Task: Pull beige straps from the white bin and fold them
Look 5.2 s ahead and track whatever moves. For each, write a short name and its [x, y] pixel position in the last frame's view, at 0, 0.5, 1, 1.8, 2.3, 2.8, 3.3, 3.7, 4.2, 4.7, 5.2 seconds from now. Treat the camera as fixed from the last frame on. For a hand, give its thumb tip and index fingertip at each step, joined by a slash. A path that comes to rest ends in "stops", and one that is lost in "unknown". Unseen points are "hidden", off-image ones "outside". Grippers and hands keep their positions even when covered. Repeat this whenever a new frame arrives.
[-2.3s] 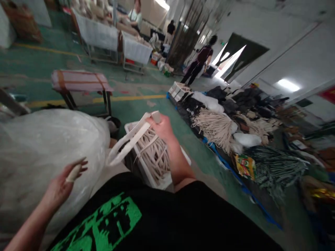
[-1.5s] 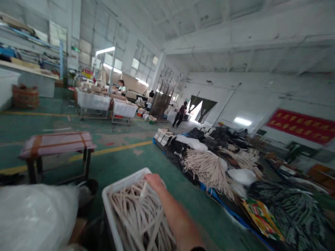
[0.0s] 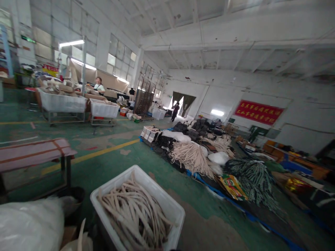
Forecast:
beige fabric strap: hidden [88, 201] outside outside outside outside outside outside outside outside outside

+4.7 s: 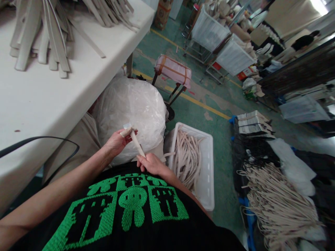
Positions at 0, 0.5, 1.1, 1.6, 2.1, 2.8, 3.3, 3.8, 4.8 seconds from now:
beige fabric strap: [139, 146] [139, 143] [156, 145] [178, 148] [187, 139] [179, 143] [171, 149] [165, 151] [167, 147]
left hand: [133, 126]/[132, 131] [139, 134]/[136, 137] [157, 130]/[157, 135] [192, 147]/[190, 151] [197, 162]/[192, 162] [187, 149]/[182, 155] [180, 136]/[179, 143] [175, 142]/[172, 146] [163, 142]/[165, 154]
right hand: [136, 157]/[138, 169] [136, 149]/[134, 156] [157, 149]/[155, 155] [175, 159]/[164, 162] [177, 160]/[165, 163] [174, 155]/[161, 159] [169, 149]/[159, 153] [164, 149]/[158, 157] [165, 153]/[156, 155]

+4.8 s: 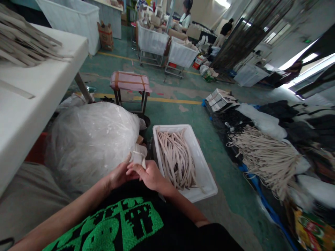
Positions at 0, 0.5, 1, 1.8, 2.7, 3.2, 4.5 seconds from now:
beige fabric strap: [138, 157] [118, 156] [123, 151] [116, 167] [140, 156] [179, 155] [169, 146]
left hand: [134, 153]/[140, 165] [88, 118]/[93, 117] [119, 150]/[122, 164] [129, 161]/[129, 169] [135, 170]/[131, 173] [121, 157]/[122, 156] [95, 151]/[89, 160]
right hand: [132, 165]/[126, 172] [150, 182]/[152, 190] [120, 156]/[122, 166] [136, 149]/[133, 147] [133, 153]/[136, 158] [201, 139]/[201, 142] [117, 153]/[114, 163]

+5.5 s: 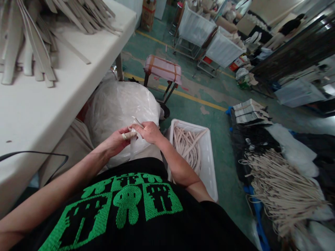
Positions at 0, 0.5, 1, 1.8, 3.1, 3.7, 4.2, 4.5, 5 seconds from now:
beige fabric strap: [139, 124] [145, 120] [142, 116] [140, 137] [145, 141] [170, 132] [165, 135] [161, 139] [162, 136]
left hand: [139, 134]/[138, 132] [141, 146]/[137, 146] [141, 152]/[137, 156] [134, 123]/[136, 129] [147, 127]/[146, 132] [176, 138]/[173, 143] unknown
right hand: [129, 125]/[134, 135] [134, 120]/[132, 125] [133, 117]/[131, 122] [129, 143]/[130, 153] [139, 146]/[138, 157] [160, 148]/[150, 154] [156, 144]/[149, 154] [149, 144]/[144, 156] [149, 140]/[143, 152]

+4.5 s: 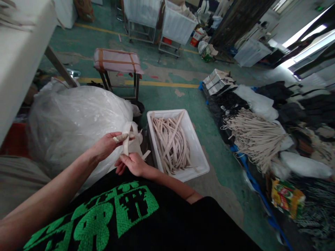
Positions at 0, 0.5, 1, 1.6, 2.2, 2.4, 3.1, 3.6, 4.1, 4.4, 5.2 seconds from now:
beige fabric strap: [127, 139] [128, 136] [124, 143] [124, 149] [130, 150] [134, 134] [105, 145] [105, 141] [115, 147] [121, 144] [186, 128]
left hand: [132, 137]/[131, 142] [130, 139]/[129, 145] [128, 137]/[126, 141] [129, 141]/[127, 146] [131, 148]/[132, 155] [127, 137]/[135, 150] [64, 110]/[73, 108] [88, 125]/[112, 126] [118, 141]/[117, 146] [119, 150]/[118, 151] [94, 141]/[93, 140]
right hand: [116, 150]/[116, 164] [116, 145]/[113, 160] [112, 152]/[111, 166] [114, 153]/[114, 171] [132, 139]/[127, 136] [130, 140]/[128, 143] [133, 174]/[144, 172] [105, 144]/[112, 150] [110, 144]/[116, 133] [108, 142]/[117, 143] [195, 119]/[196, 121]

